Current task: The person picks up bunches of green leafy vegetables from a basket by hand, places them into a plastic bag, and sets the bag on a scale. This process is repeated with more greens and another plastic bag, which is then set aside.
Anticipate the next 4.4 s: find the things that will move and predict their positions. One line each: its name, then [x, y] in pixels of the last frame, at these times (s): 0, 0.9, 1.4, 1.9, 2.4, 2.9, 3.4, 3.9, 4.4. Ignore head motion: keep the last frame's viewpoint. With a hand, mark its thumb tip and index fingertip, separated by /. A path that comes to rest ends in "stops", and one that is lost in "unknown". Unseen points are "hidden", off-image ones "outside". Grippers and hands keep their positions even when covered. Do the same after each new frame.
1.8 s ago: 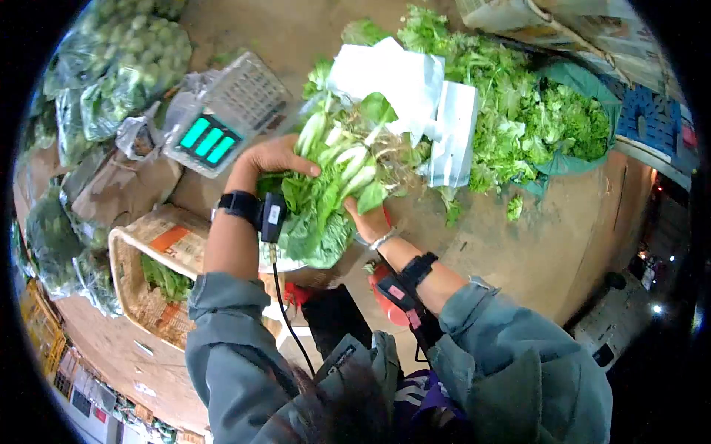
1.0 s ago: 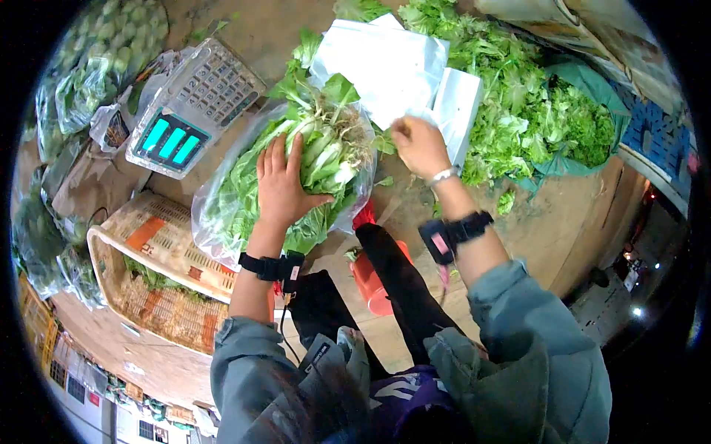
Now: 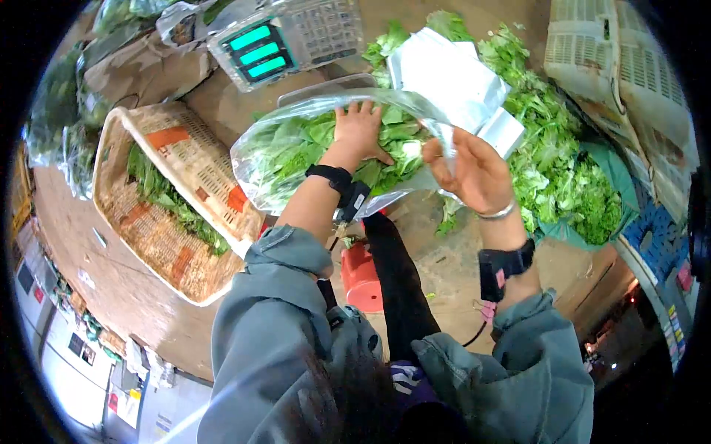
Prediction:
clear plastic bag: [333, 153] [339, 152] [325, 163] [284, 168] [282, 173] [310, 162] stops
bunch of leafy greens: [372, 139] [355, 135] stops
bunch of leafy greens: hidden hidden hidden hidden hidden hidden hidden [126, 200] [191, 268]
left hand: [390, 162]/[381, 109] [289, 123]/[295, 108] [246, 211]/[229, 213] [241, 235]/[236, 243] [215, 265]/[209, 252] [194, 238]/[197, 236] [182, 233]/[187, 231] [169, 247]/[173, 244] [184, 264]/[190, 257]
right hand: [469, 139]/[439, 132] [384, 153]/[390, 116] [336, 163]/[326, 135] [330, 152]/[330, 129] [279, 189]/[282, 174] [153, 145]/[151, 138] [157, 198]/[150, 188] [126, 204]/[125, 194] [176, 247]/[181, 238]

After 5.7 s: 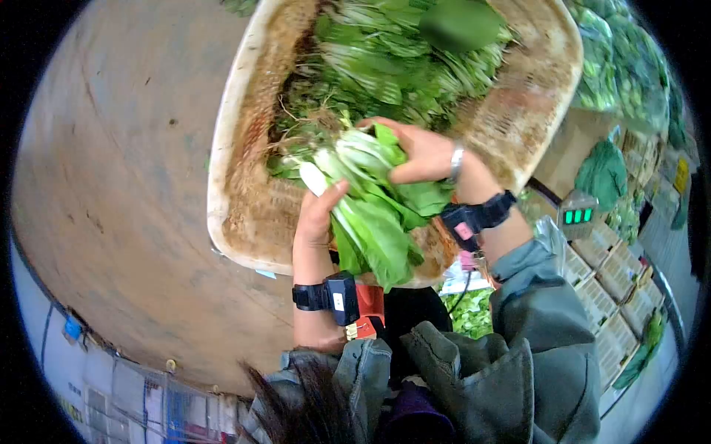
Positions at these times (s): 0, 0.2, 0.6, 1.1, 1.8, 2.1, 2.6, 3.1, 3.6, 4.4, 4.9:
clear plastic bag: [531, 259] [531, 259] [531, 259] [531, 259] [535, 252] [545, 262] [564, 275] [564, 273] [559, 271] [567, 276] [553, 282]
bunch of leafy greens: [367, 194] [399, 221] [407, 305] [542, 335] [553, 277] [558, 283] [513, 247] [554, 266] [554, 266] [554, 266] [555, 283]
left hand: [334, 176]/[328, 158] [349, 202]/[338, 179] [367, 290]/[352, 270] [554, 350]/[555, 323] [525, 275]/[542, 260] [541, 268]/[540, 263] [559, 305]/[560, 284] [559, 291]/[559, 277] [562, 281]/[561, 271] [573, 286]/[570, 272] [555, 299]/[552, 293]
right hand: [382, 181]/[354, 132] [393, 239]/[376, 169] [394, 323]/[397, 245] [545, 340]/[549, 311] [559, 288]/[559, 259] [563, 295]/[565, 265] [512, 250]/[513, 237] [553, 300]/[557, 291] [547, 294]/[548, 287] [521, 265]/[537, 243] [563, 299]/[557, 299]

